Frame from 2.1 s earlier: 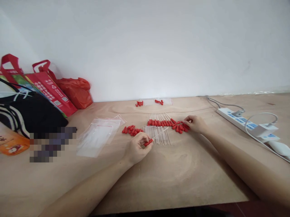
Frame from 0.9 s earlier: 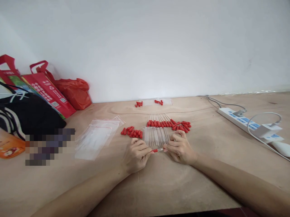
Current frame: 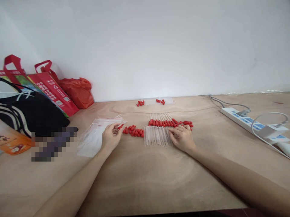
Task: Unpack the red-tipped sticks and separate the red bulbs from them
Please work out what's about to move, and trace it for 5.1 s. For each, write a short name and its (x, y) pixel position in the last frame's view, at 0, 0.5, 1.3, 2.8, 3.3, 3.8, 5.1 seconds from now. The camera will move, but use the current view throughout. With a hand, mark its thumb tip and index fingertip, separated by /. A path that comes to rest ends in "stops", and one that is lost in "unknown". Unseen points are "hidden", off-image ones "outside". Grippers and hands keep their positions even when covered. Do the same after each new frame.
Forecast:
red rubber bulb: hidden hidden hidden (160, 147) (172, 133) (176, 123) (184, 123)
clear glass dropper tube: hidden hidden hidden (154, 148) (139, 133) (120, 124) hidden
left hand: (122, 128)/(120, 124) (125, 129)/(123, 127) (123, 128)/(122, 126) (153, 147)/(153, 148) (134, 137)/(137, 134) (117, 128)/(120, 124) (158, 149)/(157, 136)
right hand: (171, 132)/(168, 131) (164, 141)/(165, 133) (167, 125)/(168, 124) (163, 148)/(161, 148) (176, 135)/(172, 132) (174, 126)/(174, 126) (182, 121)/(185, 125)

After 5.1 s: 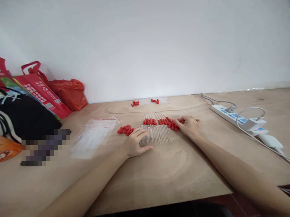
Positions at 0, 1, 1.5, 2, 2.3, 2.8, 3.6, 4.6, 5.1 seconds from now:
red rubber bulb: hidden (169, 119) (159, 136) (157, 140) (157, 140) (175, 115) (180, 121) hidden hidden
clear glass dropper tube: hidden (165, 115) (149, 137) (151, 141) (151, 141) (146, 127) (159, 132) hidden hidden
left hand: (152, 147)/(151, 134) (152, 144)/(149, 130) (148, 138)/(149, 130) (150, 140)/(149, 141) (150, 141)/(149, 142) (142, 134)/(147, 127) (157, 138)/(161, 134) (160, 144)/(158, 132) (153, 133)/(152, 122)
right hand: (175, 119)/(178, 123) (167, 115)/(171, 117) (161, 137)/(163, 138) (159, 139)/(159, 139) (160, 141)/(160, 141) (178, 118)/(175, 116) (177, 122)/(181, 124) (165, 120)/(169, 121) (169, 123)/(170, 125)

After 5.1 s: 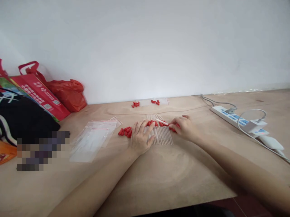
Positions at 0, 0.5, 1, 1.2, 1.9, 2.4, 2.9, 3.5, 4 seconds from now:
red rubber bulb: (171, 126) (165, 139) (165, 141) (166, 141) (174, 128) (181, 119) (182, 122) hidden hidden
clear glass dropper tube: (162, 122) (159, 139) (160, 141) (160, 141) (154, 132) (159, 130) hidden hidden hidden
left hand: (155, 135)/(154, 124) (158, 138)/(158, 138) (157, 140)/(157, 141) (158, 140)/(157, 142) (151, 136)/(154, 133) (159, 135)/(165, 131) (169, 147)/(169, 135) (169, 144)/(166, 134) (159, 135)/(157, 128)
right hand: (171, 125)/(172, 127) (166, 139)/(165, 137) (168, 141)/(168, 141) (169, 142)/(168, 142) (176, 129)/(174, 129) (181, 121)/(182, 121) (179, 122)/(179, 123) (173, 121)/(174, 123) (165, 120)/(169, 122)

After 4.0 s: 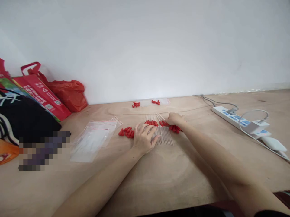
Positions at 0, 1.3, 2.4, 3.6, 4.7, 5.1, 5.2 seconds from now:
red rubber bulb: (168, 121) (166, 141) (188, 126) (183, 123) hidden hidden hidden
clear glass dropper tube: (162, 117) (160, 142) (145, 136) (161, 135) hidden hidden hidden
red rubber bulb: hidden (165, 123) (165, 123) (165, 123) (166, 119) (169, 138) (167, 140)
clear glass dropper tube: hidden (161, 118) (161, 118) (161, 118) (161, 115) (161, 140) (160, 141)
left hand: (159, 136)/(158, 128) (157, 141)/(156, 142) (145, 137)/(145, 138) (164, 142)/(165, 136) (159, 136)/(157, 127) (162, 140)/(163, 130) (163, 141)/(163, 136)
right hand: (166, 120)/(169, 123) (169, 140)/(167, 141) (184, 129)/(182, 128) (181, 121)/(183, 122) (165, 119)/(169, 122) (171, 136)/(172, 136) (169, 140)/(170, 139)

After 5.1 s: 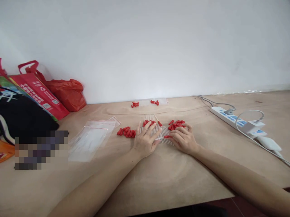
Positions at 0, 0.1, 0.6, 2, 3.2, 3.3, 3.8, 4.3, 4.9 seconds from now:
red rubber bulb: (167, 137) (165, 139) (163, 141) (181, 120) hidden hidden hidden hidden hidden
clear glass dropper tube: (159, 139) (158, 140) (159, 142) (156, 128) hidden hidden hidden hidden hidden
red rubber bulb: (160, 124) (160, 124) (160, 124) (160, 124) (160, 124) (160, 124) (160, 124) (162, 117) (166, 137)
clear glass dropper tube: (156, 118) (156, 118) (156, 118) (156, 118) (156, 118) (156, 118) (156, 118) (157, 113) (159, 138)
left hand: (161, 139)/(161, 130) (161, 141)/(162, 135) (159, 141)/(159, 143) (155, 131)/(159, 129) (164, 148)/(162, 137) (165, 145)/(163, 136) (157, 139)/(156, 135) (154, 138)/(154, 134) (157, 139)/(158, 138)
right hand: (169, 136)/(170, 136) (167, 139)/(168, 138) (167, 141)/(165, 141) (179, 121)/(180, 121) (180, 121)/(181, 122) (180, 121)/(181, 123) (169, 121)/(169, 124) (161, 117)/(164, 118) (167, 138)/(166, 136)

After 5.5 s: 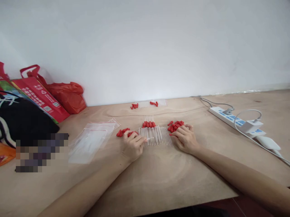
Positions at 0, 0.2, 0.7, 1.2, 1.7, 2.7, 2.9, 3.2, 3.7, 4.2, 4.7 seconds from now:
red rubber bulb: (173, 135) (170, 129) (183, 118) (182, 122) hidden hidden hidden hidden hidden hidden hidden
clear glass dropper tube: (150, 139) (147, 137) (152, 130) hidden hidden hidden hidden hidden hidden hidden hidden
red rubber bulb: hidden hidden hidden hidden hidden (162, 128) (164, 138) (161, 141) (160, 144) (177, 121) (185, 118)
clear glass dropper tube: hidden hidden hidden hidden hidden (152, 124) (156, 139) (154, 142) (155, 145) (152, 134) (167, 131)
left hand: (148, 140)/(148, 141) (145, 139)/(147, 136) (149, 133)/(153, 132) (157, 142)/(158, 137) (152, 144)/(152, 139) (146, 139)/(147, 128) (152, 143)/(155, 136) (153, 142)/(155, 142) (151, 144)/(154, 146) (145, 139)/(149, 134) (164, 134)/(168, 131)
right hand: (172, 137)/(170, 138) (174, 130)/(170, 128) (184, 121)/(185, 120) (179, 123)/(182, 123) (176, 122)/(176, 124) (163, 129)/(165, 130) (167, 139)/(167, 137) (161, 143)/(160, 139) (163, 144)/(162, 146) (179, 124)/(176, 123) (187, 119)/(187, 120)

